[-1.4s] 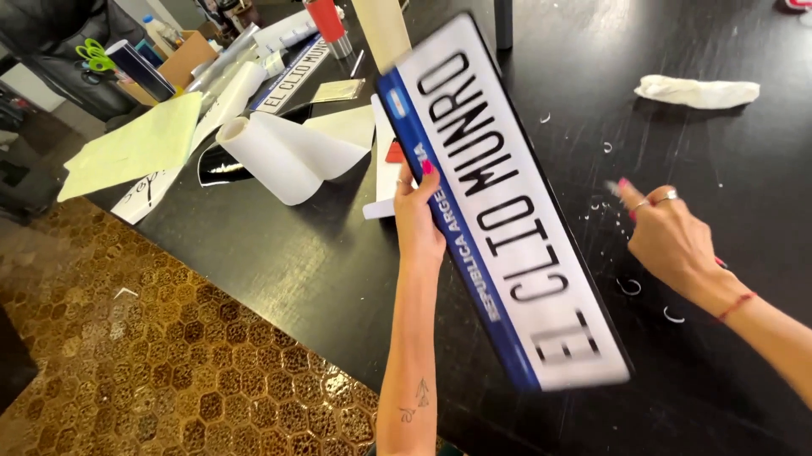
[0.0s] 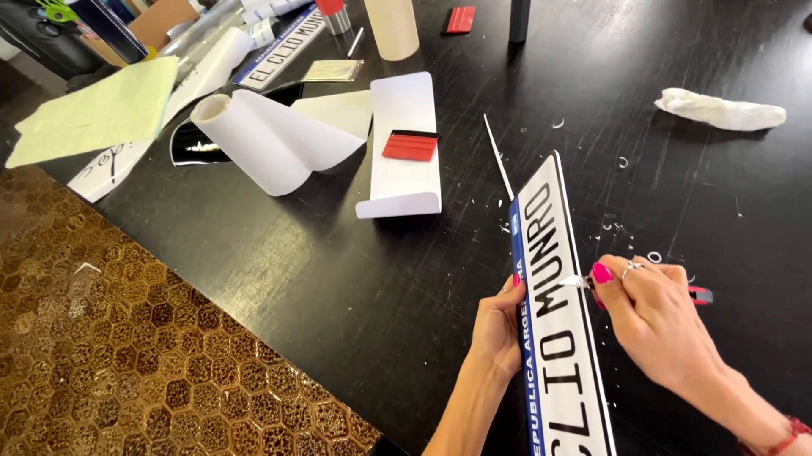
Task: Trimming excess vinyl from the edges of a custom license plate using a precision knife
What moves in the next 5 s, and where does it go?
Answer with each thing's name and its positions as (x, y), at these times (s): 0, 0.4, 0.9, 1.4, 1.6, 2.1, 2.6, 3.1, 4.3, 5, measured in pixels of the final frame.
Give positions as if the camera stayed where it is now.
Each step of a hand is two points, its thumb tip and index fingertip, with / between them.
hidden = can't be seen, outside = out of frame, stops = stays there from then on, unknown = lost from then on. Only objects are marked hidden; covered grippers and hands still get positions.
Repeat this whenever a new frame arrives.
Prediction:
red precision knife: (641, 289) (644, 280) (639, 284) (645, 296) (635, 314) (636, 267) (642, 302) (643, 365) (629, 303) (627, 251)
right hand: (603, 268)/(626, 310) (612, 263)/(634, 296) (604, 267)/(639, 297) (606, 276)/(644, 309) (593, 290)/(619, 336) (596, 249)/(625, 276) (604, 284)/(637, 320) (605, 354)/(625, 389) (590, 280)/(615, 324) (589, 230)/(605, 267)

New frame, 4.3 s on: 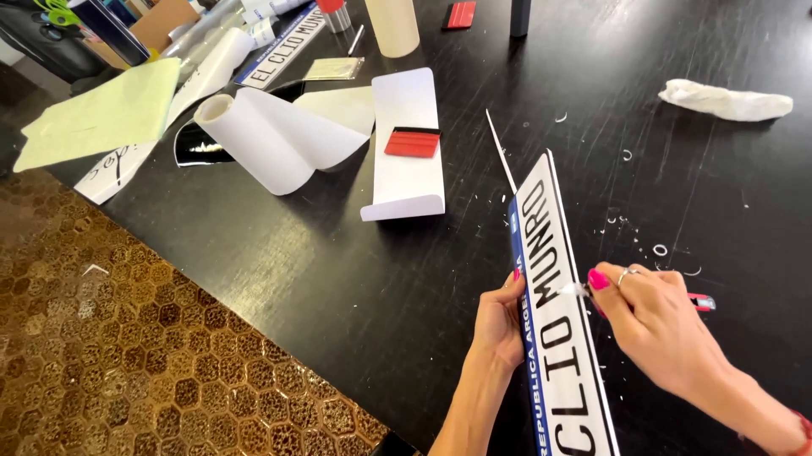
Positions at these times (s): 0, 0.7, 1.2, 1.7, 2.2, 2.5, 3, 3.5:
white and blue custom license plate: (558, 329) (562, 329) (560, 327) (560, 325) (570, 326) (562, 318) (507, 215) (498, 217)
red precision knife: (637, 296) (634, 245) (638, 282) (645, 337) (637, 254) (665, 190) (668, 273) (656, 266)
left hand: (528, 280)/(537, 263) (532, 276)/(542, 263) (531, 276)/(541, 267) (531, 279)/(542, 262) (538, 280)/(548, 264) (512, 267)/(509, 248) (460, 187)/(452, 155) (448, 188)/(440, 155)
right hand: (597, 274)/(622, 318) (596, 224)/(613, 261) (598, 264)/(618, 304) (606, 317)/(619, 360) (606, 225)/(614, 262) (651, 162)/(626, 195) (637, 246)/(632, 250) (636, 260)/(632, 248)

